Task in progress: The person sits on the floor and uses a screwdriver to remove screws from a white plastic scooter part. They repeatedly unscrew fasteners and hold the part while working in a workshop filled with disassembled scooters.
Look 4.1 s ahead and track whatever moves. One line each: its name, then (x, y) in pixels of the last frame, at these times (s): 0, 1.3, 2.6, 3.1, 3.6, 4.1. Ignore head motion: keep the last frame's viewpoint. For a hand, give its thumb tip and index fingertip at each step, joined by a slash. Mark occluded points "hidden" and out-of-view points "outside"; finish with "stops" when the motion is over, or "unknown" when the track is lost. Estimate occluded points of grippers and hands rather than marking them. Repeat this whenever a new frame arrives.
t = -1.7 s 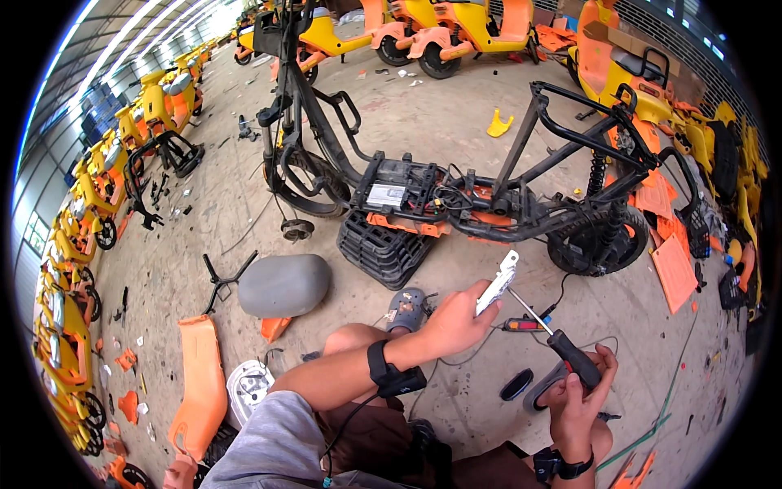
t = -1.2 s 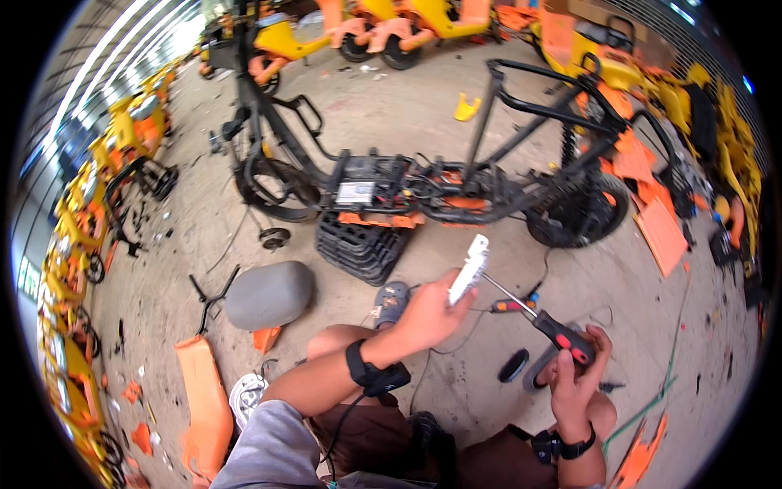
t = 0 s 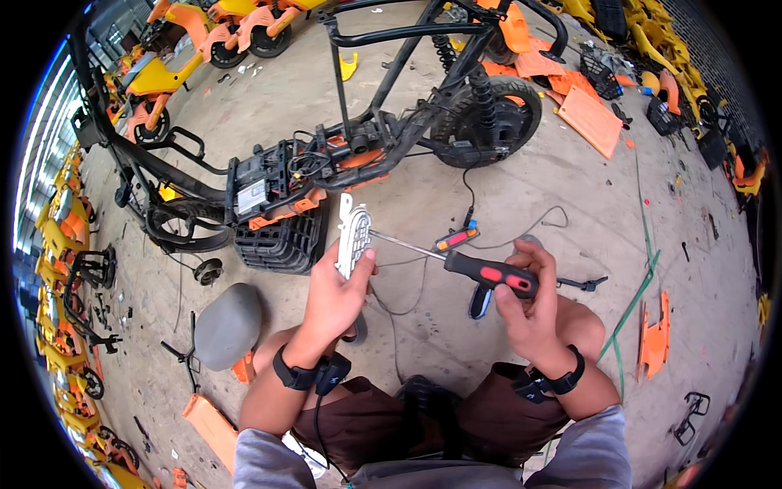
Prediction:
right hand: (497, 287)/(517, 243) (486, 275)/(485, 268) (473, 290)/(475, 269) (474, 290)/(476, 268) (482, 278)/(474, 268) (480, 288)/(480, 267)

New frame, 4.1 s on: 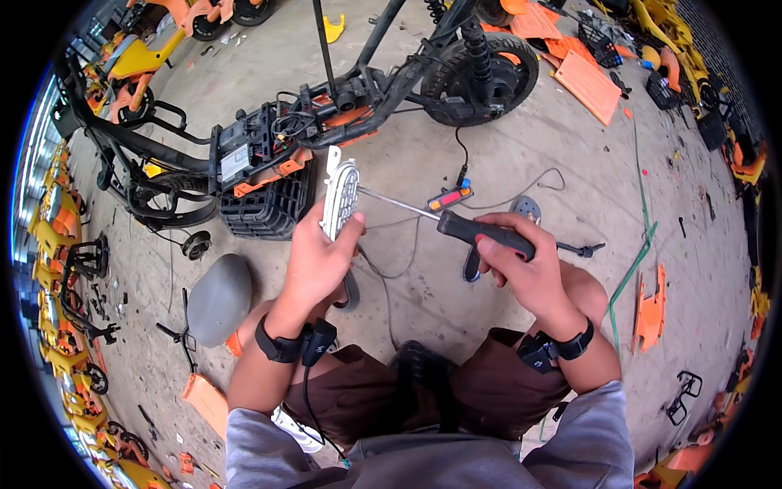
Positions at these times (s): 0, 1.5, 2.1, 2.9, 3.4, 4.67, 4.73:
white oval plastic scooter light part: (340, 197) (358, 185) (356, 205) (375, 216) (386, 216) (368, 190) (369, 194)
black and red screwdriver: (447, 222) (470, 220) (484, 247) (460, 254) (461, 257) (470, 243) (474, 244)
left hand: (362, 215)/(357, 214) (369, 201)/(365, 190) (364, 200)/(376, 187) (364, 251)/(385, 187) (384, 274)/(390, 184) (383, 253)/(374, 181) (373, 233)/(361, 171)
right hand: (480, 246)/(478, 224) (510, 246)/(515, 216) (492, 261)/(503, 227) (432, 265)/(442, 241) (431, 265)/(442, 244) (439, 262)/(450, 241) (442, 247)/(454, 226)

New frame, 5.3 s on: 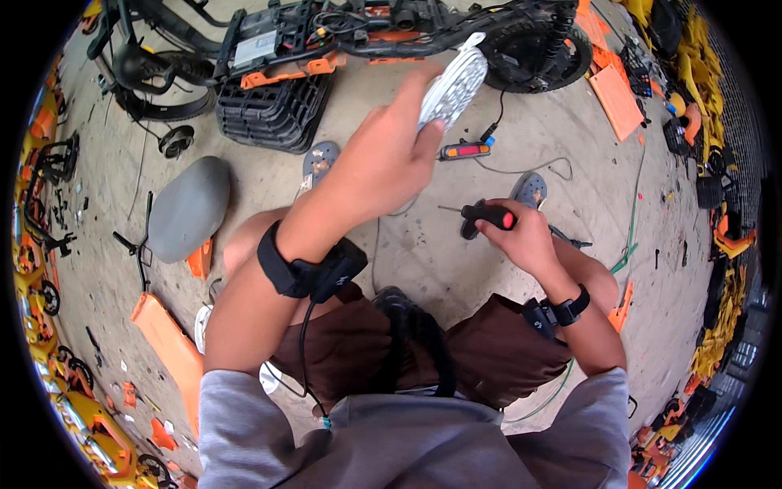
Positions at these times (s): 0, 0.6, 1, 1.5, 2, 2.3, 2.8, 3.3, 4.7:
white oval plastic scooter light part: (452, 89) (443, 81) (443, 78) (440, 78) (440, 66) (412, 54) (428, 63) (470, 94) (480, 116)
black and red screwdriver: (473, 213) (450, 223) (426, 232) (424, 231) (440, 212) (490, 176) (543, 198) (556, 210) (559, 203)
left hand: (438, 127)/(440, 80) (440, 120)/(430, 67) (444, 116)/(429, 62) (436, 108)/(427, 64) (436, 92)/(420, 54) (413, 81)/(391, 41) (428, 99)/(413, 54) (458, 148)/(444, 77) (460, 169)/(462, 101)
right hand: (481, 225)/(490, 206) (450, 230)/(459, 223) (426, 238)/(434, 234) (426, 240)/(433, 239) (445, 220)/(452, 215) (510, 201)/(510, 185) (571, 234)/(559, 195) (583, 251)/(571, 210) (592, 236)/(561, 202)

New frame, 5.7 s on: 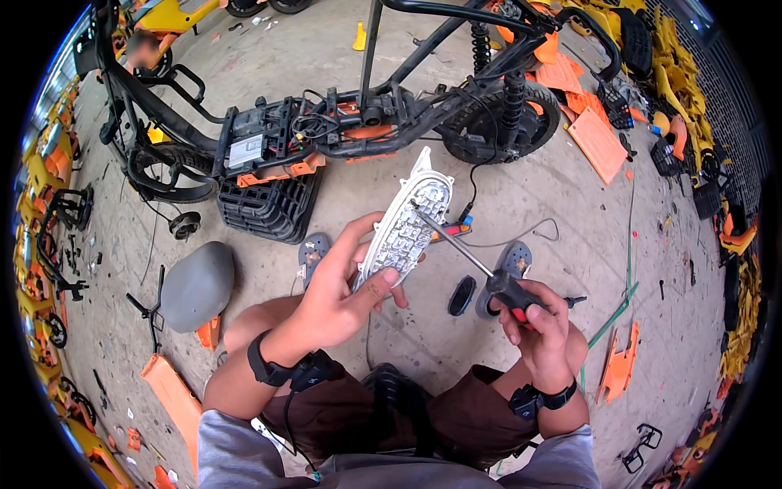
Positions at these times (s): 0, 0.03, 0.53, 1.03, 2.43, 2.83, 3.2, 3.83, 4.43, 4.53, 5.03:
black and red screwdriver: (499, 282) (498, 282) (496, 281) (497, 282) (492, 287) (492, 287) (503, 270) (508, 267) (506, 271) (507, 271) (499, 273)
left hand: (394, 273)/(390, 214) (394, 272)/(389, 214) (392, 272)/(386, 216) (393, 271)/(387, 215) (391, 269)/(384, 213) (391, 268)/(381, 208) (391, 263)/(380, 208) (402, 271)/(403, 217) stops
right hand: (531, 308)/(508, 286) (530, 307)/(507, 285) (530, 307)/(507, 284) (524, 314)/(512, 285) (524, 314)/(508, 283) (521, 312)/(511, 285) (539, 292)/(523, 276) (511, 307)/(532, 295) (512, 308)/(524, 305) (513, 308)/(523, 307) (513, 310)/(516, 309)

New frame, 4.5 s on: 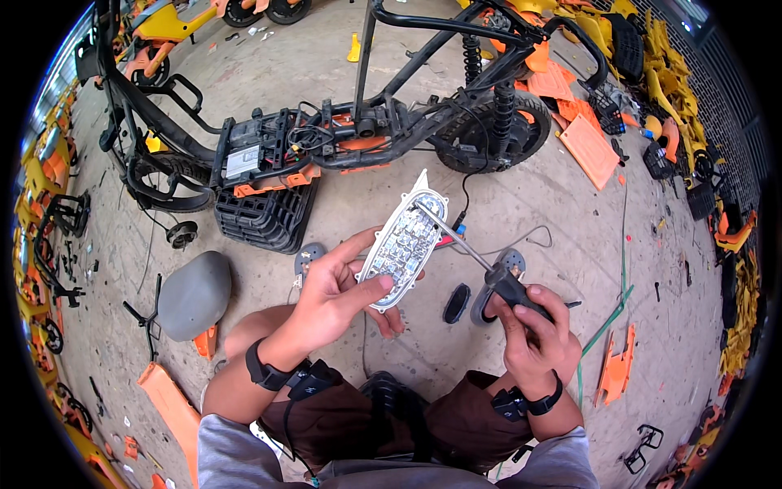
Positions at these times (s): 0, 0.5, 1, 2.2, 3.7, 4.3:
white oval plastic scooter light part: (403, 246) (402, 247) (400, 247) (388, 240) (379, 237) (388, 241)
black and red screwdriver: (497, 276) (490, 278) (488, 278) (480, 279) (471, 278) (483, 270)
left hand: (393, 280)/(399, 231) (391, 280)/(398, 230) (388, 278)/(397, 231) (382, 272)/(382, 227) (372, 274)/(370, 226) (378, 280)/(379, 230)
right hand: (504, 312)/(514, 310) (505, 314)/(507, 312) (506, 315)/(505, 310) (500, 315)/(502, 307) (490, 315)/(492, 305) (513, 307)/(536, 269)

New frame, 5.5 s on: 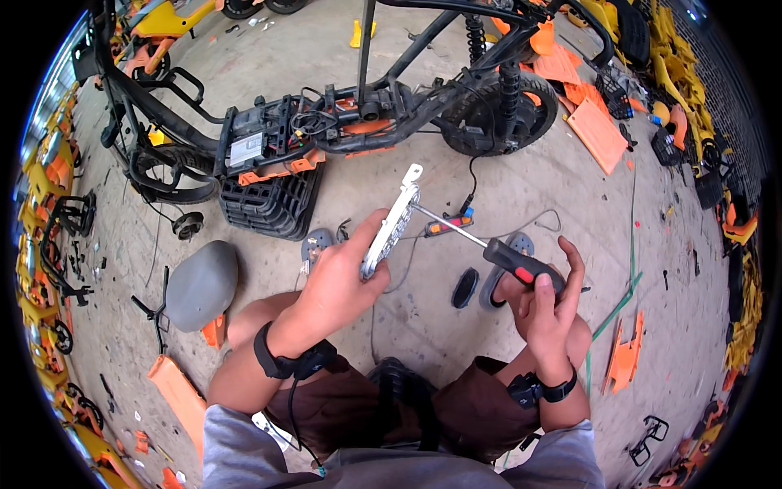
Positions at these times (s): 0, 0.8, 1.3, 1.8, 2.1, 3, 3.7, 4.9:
right hand: (537, 281)/(559, 244) (538, 277)/(551, 246) (531, 282)/(546, 246) (532, 277)/(544, 249) (530, 278)/(544, 244) (532, 277)/(544, 240) (533, 277)/(540, 245) (538, 271)/(549, 239)

